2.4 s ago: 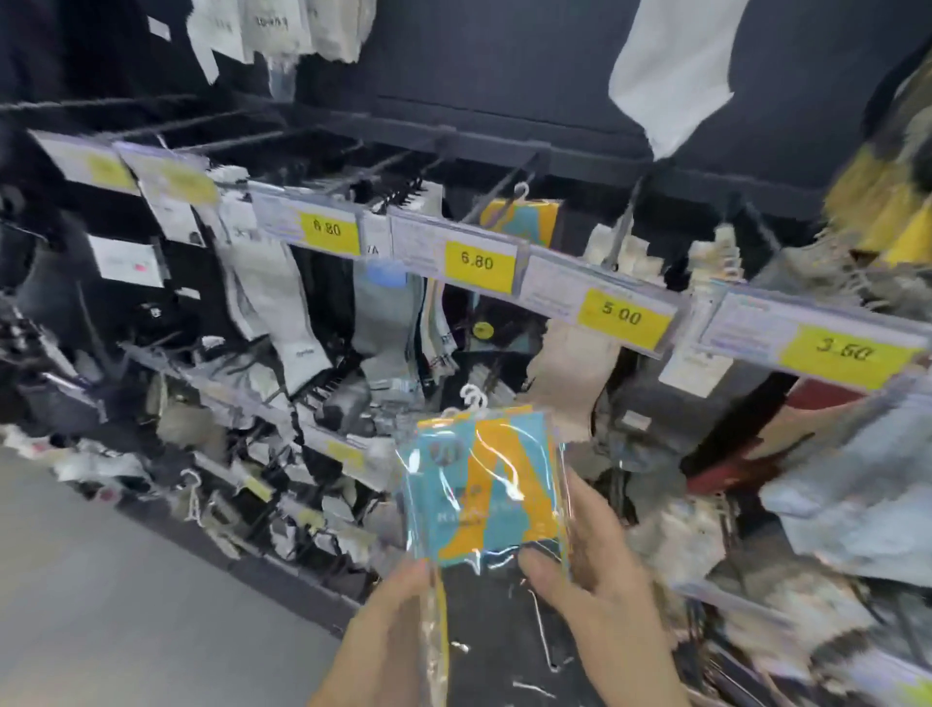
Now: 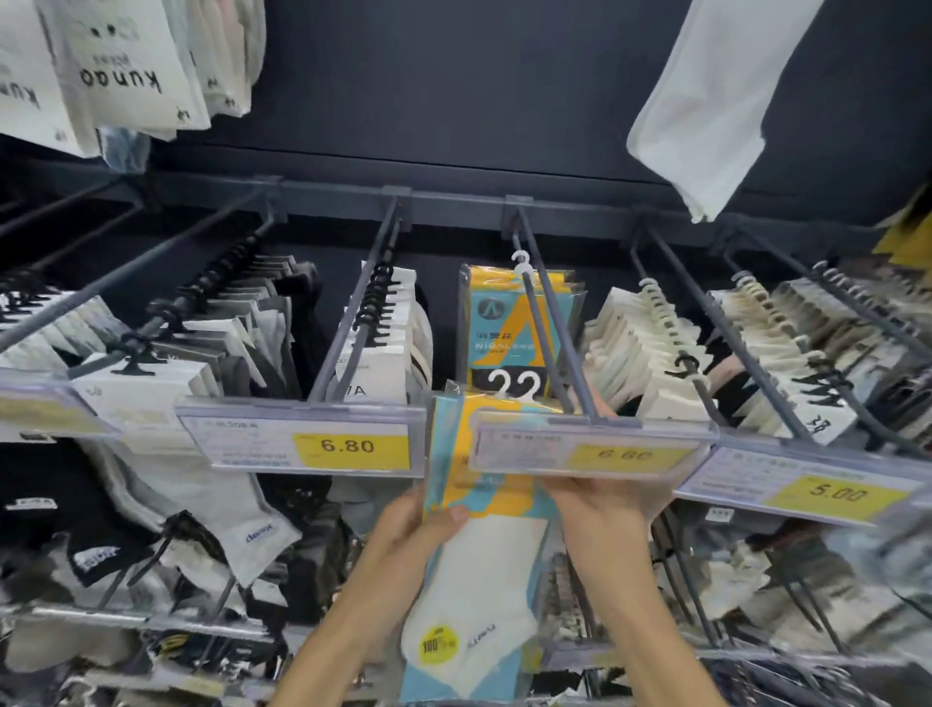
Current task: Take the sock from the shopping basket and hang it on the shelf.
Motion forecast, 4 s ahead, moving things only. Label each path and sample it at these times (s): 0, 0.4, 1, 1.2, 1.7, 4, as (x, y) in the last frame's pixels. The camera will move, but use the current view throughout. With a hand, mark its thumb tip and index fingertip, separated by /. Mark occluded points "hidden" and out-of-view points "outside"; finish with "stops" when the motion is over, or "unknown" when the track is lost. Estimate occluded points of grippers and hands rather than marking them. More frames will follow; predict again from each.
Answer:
teal and orange sock packs: (481, 547) (494, 490) (513, 413) (513, 442) hidden hidden
left hand: (471, 509)/(479, 493) (456, 474)/(465, 437) (437, 613)/(450, 586) (473, 699)/(491, 677) outside outside

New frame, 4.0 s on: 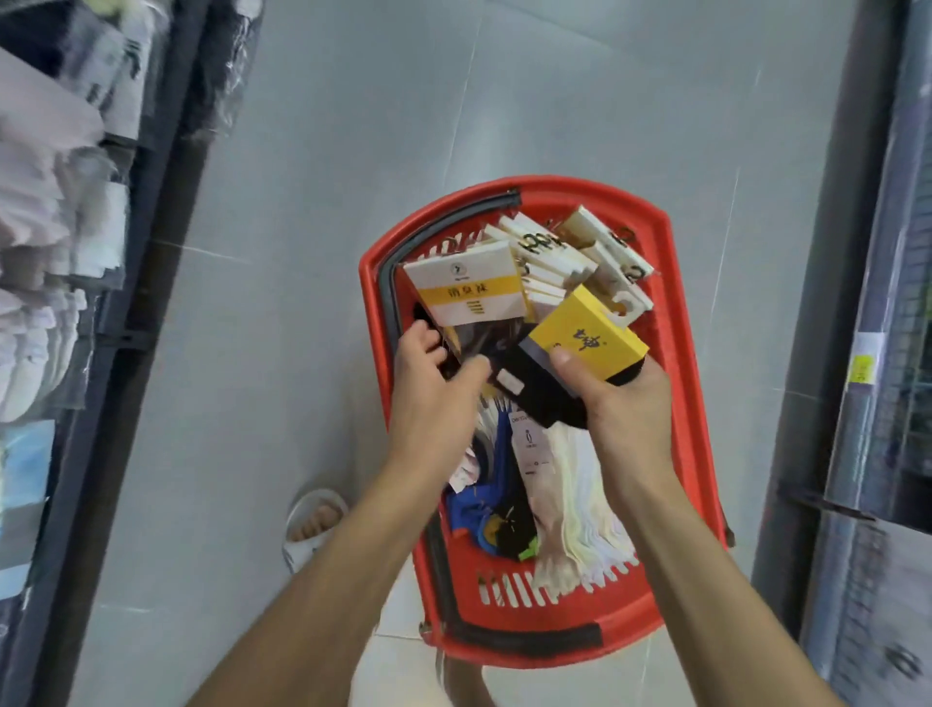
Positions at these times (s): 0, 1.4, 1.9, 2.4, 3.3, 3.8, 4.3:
black socks with yellow label: (568, 361) (631, 329) hidden hidden hidden hidden hidden
white and yellow pack of striped black socks: (473, 306) (582, 277) hidden hidden hidden hidden hidden
left hand: (484, 358)/(443, 312) (554, 303)/(543, 245) unknown
right hand: (558, 347)/(563, 334) (659, 326)/(667, 288) unknown

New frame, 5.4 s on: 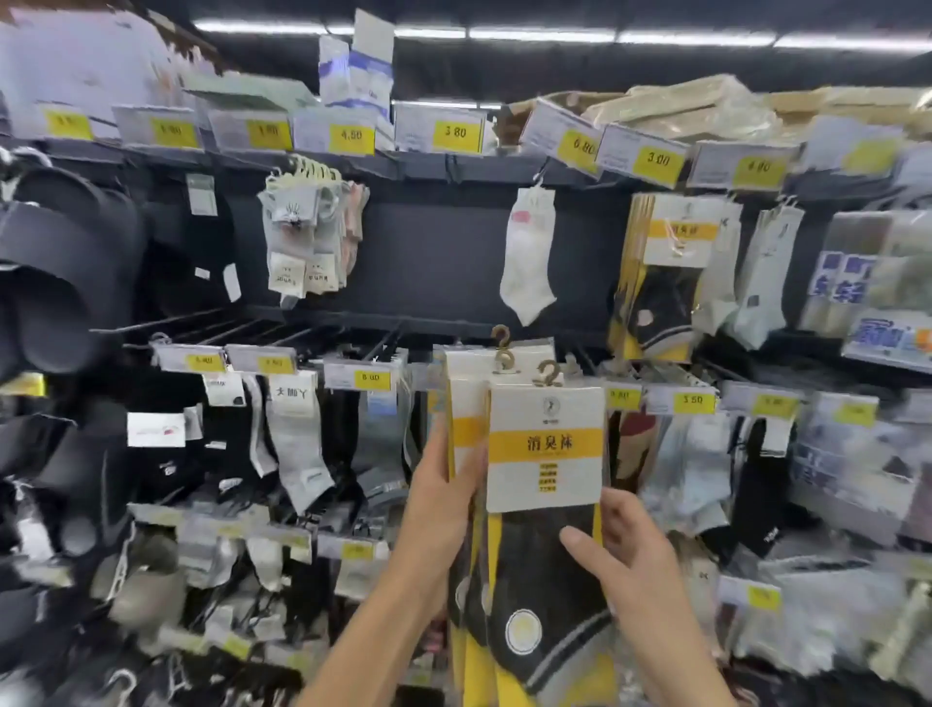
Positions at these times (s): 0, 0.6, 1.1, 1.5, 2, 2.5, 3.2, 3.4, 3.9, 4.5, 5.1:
white and yellow pack of striped black socks: (548, 539) outside outside (481, 692) (454, 573) (452, 541) (443, 514) (443, 514) hidden hidden hidden
white and yellow packs of dark socks: (466, 496) outside outside (334, 634) (365, 591) (395, 573) (422, 570) (443, 603) (443, 541) (433, 521) hidden
left hand: (493, 432)/(489, 402) outside/(451, 693) (397, 681)/(402, 657) (344, 616)/(355, 605) (363, 606)/(374, 583) (383, 584)/(390, 575) (426, 594)/(417, 581) (407, 564)/(405, 546) (425, 585)/(428, 542) (429, 636)/(443, 611) outside
right hand: (552, 536)/(571, 500) outside outside/(494, 696) (487, 668)/(495, 642) (471, 574)/(463, 582) (455, 541)/(468, 534) (440, 613)/(447, 586) (463, 641)/(460, 610) (455, 552)/(467, 541) (468, 630)/(468, 618) outside

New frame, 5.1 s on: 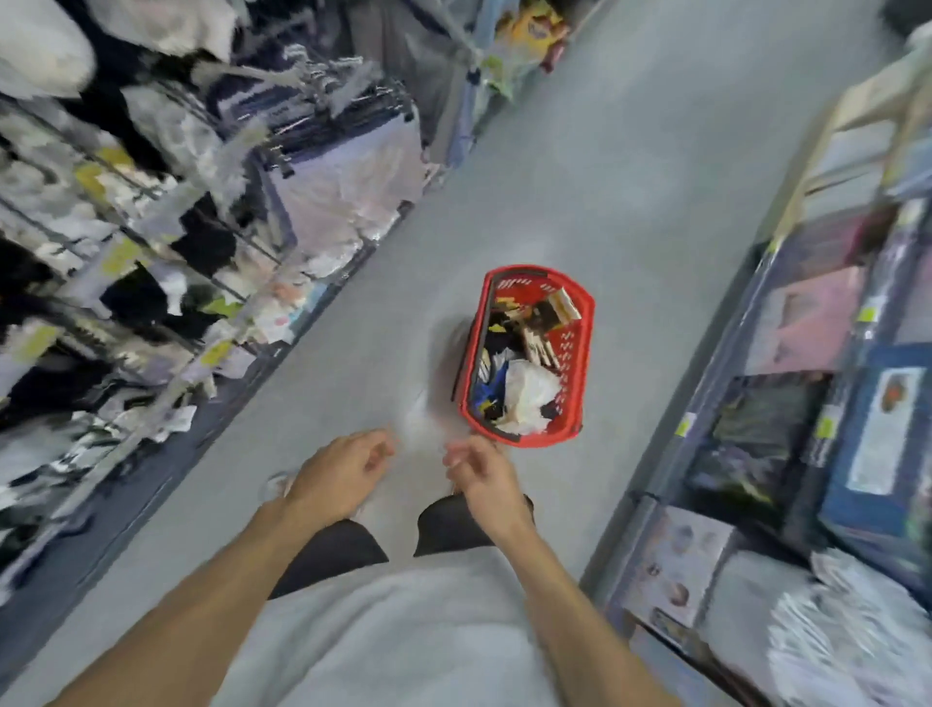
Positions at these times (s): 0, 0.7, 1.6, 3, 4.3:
white and yellow packs of black ME socks: (539, 347) (539, 347) (557, 322) (524, 99) outside
left hand: (385, 458)/(390, 457) (530, 404)/(538, 406) (539, 363)/(533, 324) (538, 82)/(535, 25) unknown
right hand: (461, 471)/(443, 455) (554, 390)/(566, 378) (568, 329)/(573, 320) unknown

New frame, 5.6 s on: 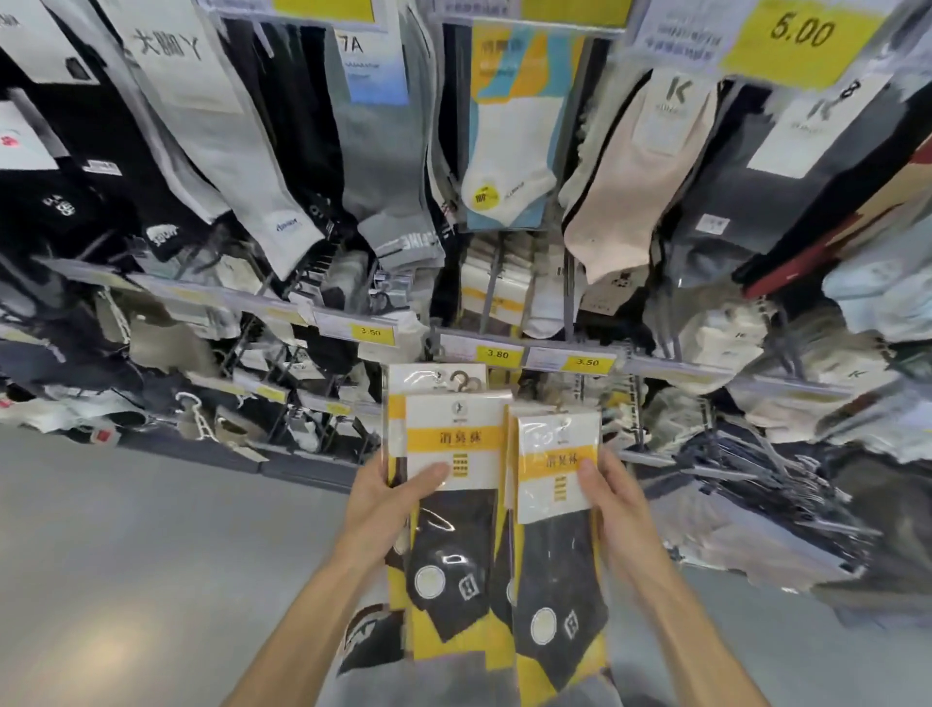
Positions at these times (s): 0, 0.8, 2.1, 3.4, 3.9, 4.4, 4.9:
white and yellow packs of black ankle socks: (558, 547) (492, 343) (482, 299) hidden hidden hidden hidden
white and yellow packs of black B-logo socks: (454, 525) (411, 478) (523, 480) (481, 312) hidden hidden hidden
white and yellow packs of black ME socks: (408, 437) (393, 379) (407, 431) (449, 434) (503, 383) (484, 337) hidden
left hand: (451, 472)/(438, 445) (401, 450)/(402, 418) (397, 409)/(407, 392) (439, 425)/(447, 406) (450, 394)/(467, 349) (477, 442)/(481, 444) outside
right hand: (578, 467)/(561, 449) (506, 366)/(512, 361) (542, 460)/(543, 433) (474, 420)/(477, 398) (526, 372)/(518, 373) (504, 397)/(510, 387) outside

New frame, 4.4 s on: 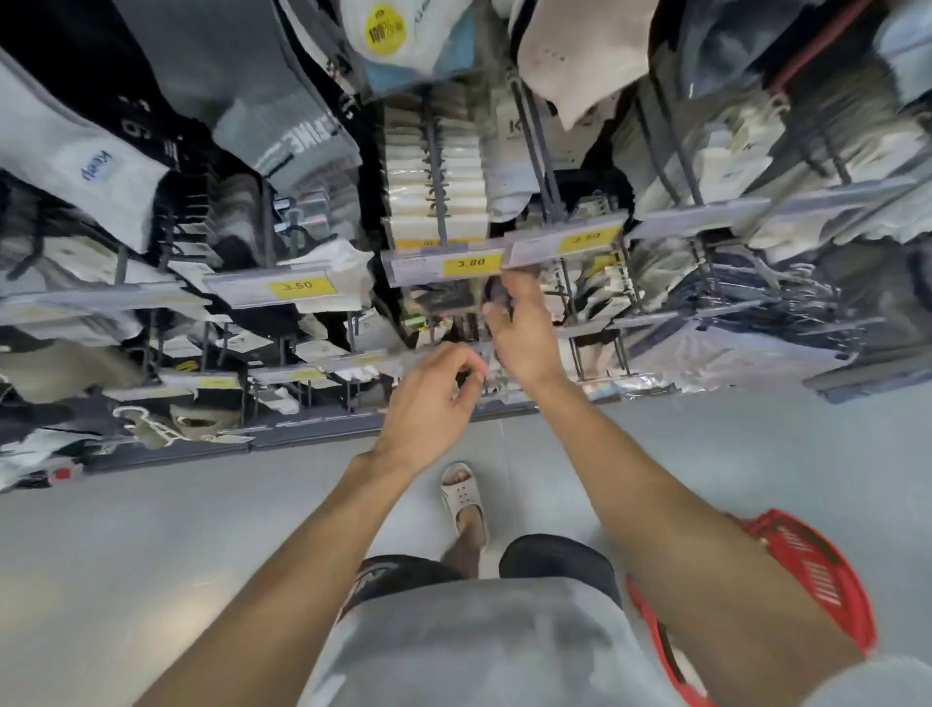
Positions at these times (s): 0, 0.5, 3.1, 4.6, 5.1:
left hand: (475, 371)/(480, 371) (684, 611)/(678, 617) unknown
right hand: (487, 306)/(490, 292) outside/(757, 705) unknown

